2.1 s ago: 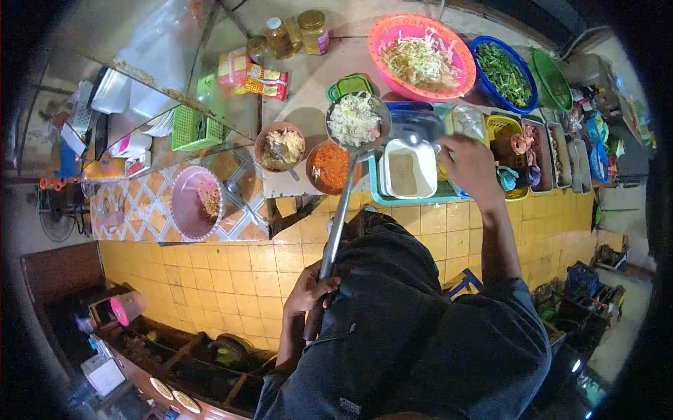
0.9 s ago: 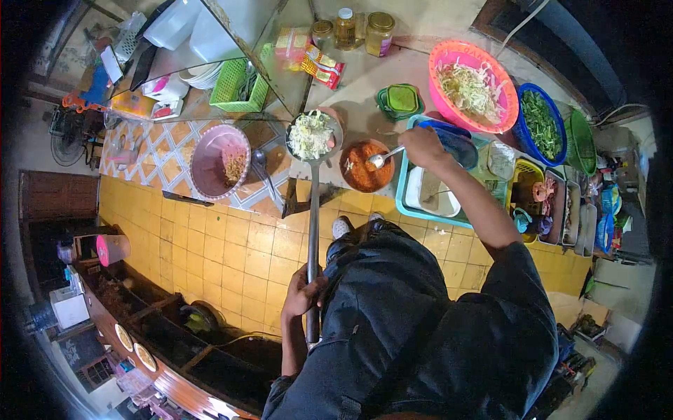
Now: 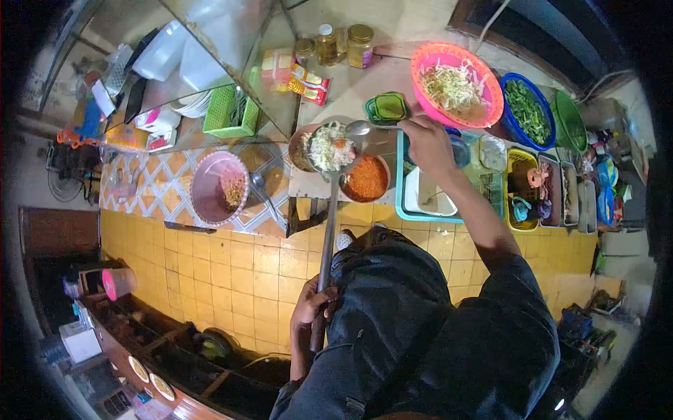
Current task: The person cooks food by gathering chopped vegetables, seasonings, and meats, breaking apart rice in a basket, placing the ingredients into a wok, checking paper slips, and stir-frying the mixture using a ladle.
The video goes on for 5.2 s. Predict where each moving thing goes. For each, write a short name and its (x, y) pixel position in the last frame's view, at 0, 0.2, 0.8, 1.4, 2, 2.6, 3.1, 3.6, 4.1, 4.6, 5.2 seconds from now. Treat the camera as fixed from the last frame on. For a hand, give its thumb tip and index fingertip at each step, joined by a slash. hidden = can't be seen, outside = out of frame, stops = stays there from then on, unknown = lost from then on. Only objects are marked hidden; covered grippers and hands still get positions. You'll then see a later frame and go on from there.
long steel ladle: (332, 208) (312, 203) (442, 166) (501, 173) (503, 180) (505, 180) (504, 176) (521, 186) (515, 192) (538, 186) (565, 174)
small metal spoon: (372, 127) (379, 163) hidden hidden hidden hidden hidden hidden hidden hidden hidden
dark sauce bottle with orange cap: (532, 178) (532, 178) (535, 179) (536, 150) (553, 137) (541, 148) (531, 177) stops
dark sauce bottle with purple cap: (540, 209) (540, 209) (540, 209) (540, 209) (540, 209) (540, 209) (540, 209) (552, 204) (571, 180) (540, 201) (538, 204)
left hand: (335, 291)/(332, 290) (319, 279)/(315, 279) (424, 252)/(414, 248) (490, 245)/(484, 244) (484, 252)/(483, 237) (484, 247)/(481, 242) (483, 239)/(478, 236) (492, 241)/(488, 237) (485, 247)/(476, 244) (513, 234)/(505, 231) (561, 221)/(556, 220)
right hand: (414, 136)/(401, 125) (393, 169)/(392, 160) (533, 186)/(540, 179) (530, 160)/(543, 144) (539, 146)/(538, 116) (538, 161)/(544, 135) (542, 196)/(546, 185) (542, 208)/(555, 195) (555, 173)/(563, 156) (535, 206)/(546, 196) (555, 201)/(555, 197)

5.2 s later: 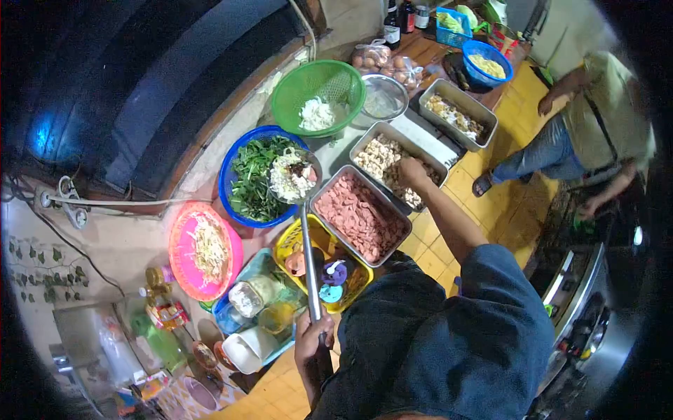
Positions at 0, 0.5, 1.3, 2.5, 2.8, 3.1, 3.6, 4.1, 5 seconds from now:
long steel ladle: (307, 239) (333, 234) (352, 233) (361, 237) (379, 240) (386, 273) (416, 369) outside outside
handful of chopped pale meat: (403, 175) (402, 179) (366, 161) (365, 167) (356, 175) (348, 225) (363, 363) outside outside
left hand: (326, 319)/(323, 320) (350, 311)/(346, 313) (359, 302)/(353, 302) (375, 305)/(369, 303) (417, 302)/(411, 288) (444, 318)/(429, 305) (471, 374)/(453, 366) (468, 415)/(466, 412) outside
right hand: (402, 178)/(400, 170) (401, 188)/(394, 180) (372, 165)/(364, 157) (368, 152)/(367, 151) (355, 153)/(352, 154) (334, 204)/(330, 204) (320, 342)/(316, 347) outside outside

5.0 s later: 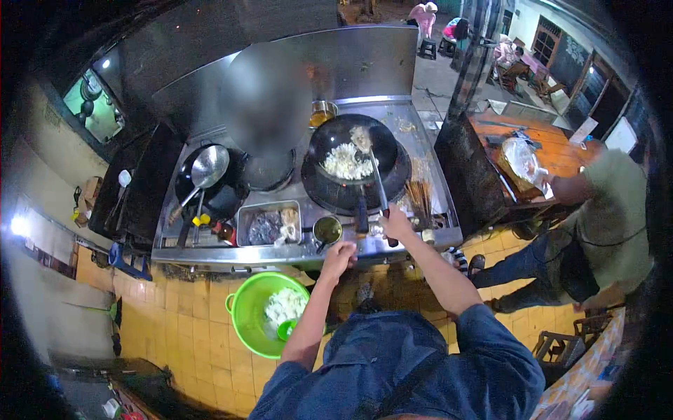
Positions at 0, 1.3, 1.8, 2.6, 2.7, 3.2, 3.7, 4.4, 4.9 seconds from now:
long steel ladle: (376, 176) (388, 174) (401, 159) (393, 159) (381, 165) (394, 171) (399, 166) (394, 158) (396, 176)
black long-handled wok: (353, 151) (362, 156) (361, 164) (356, 154) (359, 151) (366, 154) (368, 153) (365, 150) (375, 149)
left hand: (354, 244)/(356, 247) (376, 206)/(377, 212) (387, 223)/(386, 230) (372, 215)/(369, 216) (376, 212)/(374, 214) (389, 215)/(388, 222) (385, 221)/(383, 228) (375, 212)/(374, 216) (377, 209)/(377, 216)
right hand: (383, 219)/(387, 213) (434, 203)/(429, 195) (442, 190)/(438, 189) (410, 188)/(415, 186) (406, 192)/(409, 187) (439, 199)/(427, 186) (427, 188)/(423, 184) (408, 187)/(411, 184) (439, 202)/(428, 191)

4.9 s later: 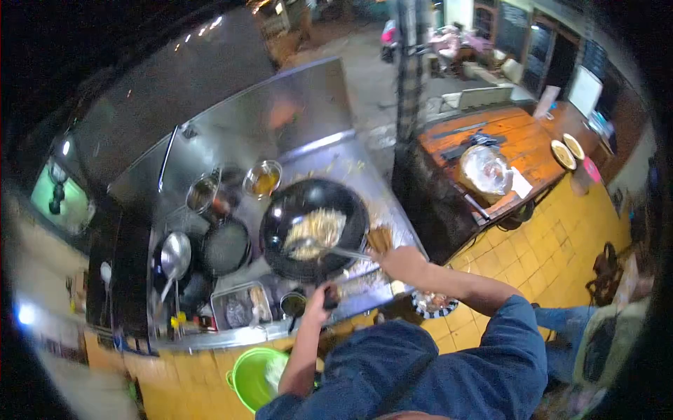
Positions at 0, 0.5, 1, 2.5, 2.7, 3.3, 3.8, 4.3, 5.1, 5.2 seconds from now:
long steel ladle: (339, 251) (345, 226) (331, 216) (341, 216) (337, 235) (284, 204) (299, 214) (293, 205) (280, 208) (285, 206)
black long-handled wok: (313, 223) (287, 236) (291, 219) (292, 229) (288, 223) (281, 221) stops
left hand: (332, 283)/(333, 290) (346, 296)/(348, 304) (337, 277)/(332, 277) (337, 281)/(335, 283) (335, 277)/(332, 278) (323, 313)/(319, 308) (318, 320)/(312, 315) (326, 323)/(322, 318) (325, 324)/(329, 324) (326, 322)/(329, 321)
right hand: (391, 267)/(378, 256) (396, 246)/(385, 233) (362, 238)/(364, 232) (394, 250)/(387, 234) (369, 254)/(374, 254) (280, 178)/(284, 187) (291, 172)/(290, 181) (286, 187)/(289, 192) (285, 167)/(288, 179) (286, 168)/(288, 179)

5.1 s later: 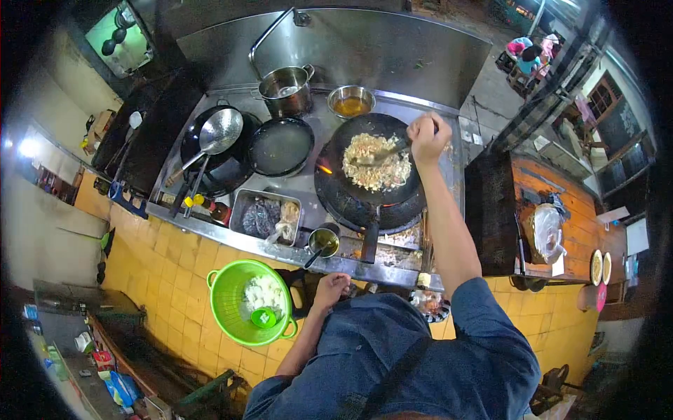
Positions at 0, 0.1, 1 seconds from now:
long steel ladle: (393, 150) (400, 152) (409, 154)

